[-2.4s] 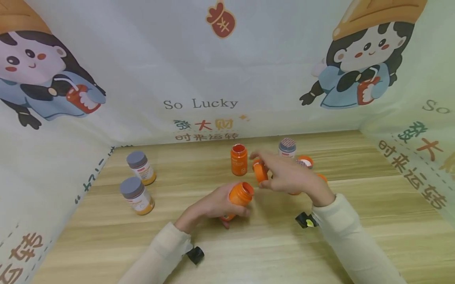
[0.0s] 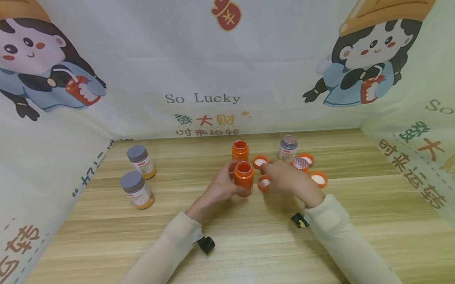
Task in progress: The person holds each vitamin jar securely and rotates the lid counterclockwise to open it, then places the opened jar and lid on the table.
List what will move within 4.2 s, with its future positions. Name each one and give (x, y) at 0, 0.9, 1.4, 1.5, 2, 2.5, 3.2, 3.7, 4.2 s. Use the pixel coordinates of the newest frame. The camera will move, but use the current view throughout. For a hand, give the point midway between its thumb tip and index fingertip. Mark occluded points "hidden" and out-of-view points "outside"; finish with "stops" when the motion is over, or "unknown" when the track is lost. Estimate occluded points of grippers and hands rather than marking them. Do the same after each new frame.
white-labeled vitamin jar with gray lid: (137, 190) (137, 190) (148, 190) (156, 187) (179, 181) (211, 197) (240, 203) (246, 204) (244, 203)
left hand: (239, 173) (157, 169) (154, 183) (162, 180) (186, 180) (216, 196) (242, 208) (250, 202) (250, 201)
right hand: (256, 178) (244, 180) (243, 181) (243, 180) (242, 178) (238, 179) (237, 195) (243, 193) (241, 195)

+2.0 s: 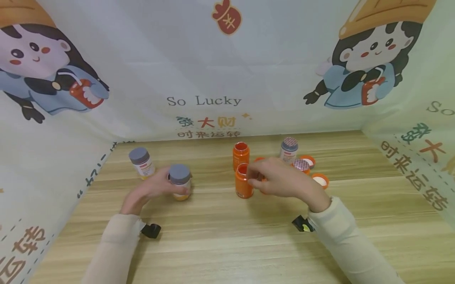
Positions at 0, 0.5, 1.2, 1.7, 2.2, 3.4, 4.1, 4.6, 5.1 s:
white-labeled vitamin jar with gray lid: (181, 182) (212, 198) (241, 205) stops
left hand: (187, 181) (217, 197) (243, 210) (251, 204) (251, 202) (248, 204) (247, 205) stops
right hand: (243, 180) (239, 181) (238, 196) (244, 194) (242, 196) (244, 196) (246, 199) stops

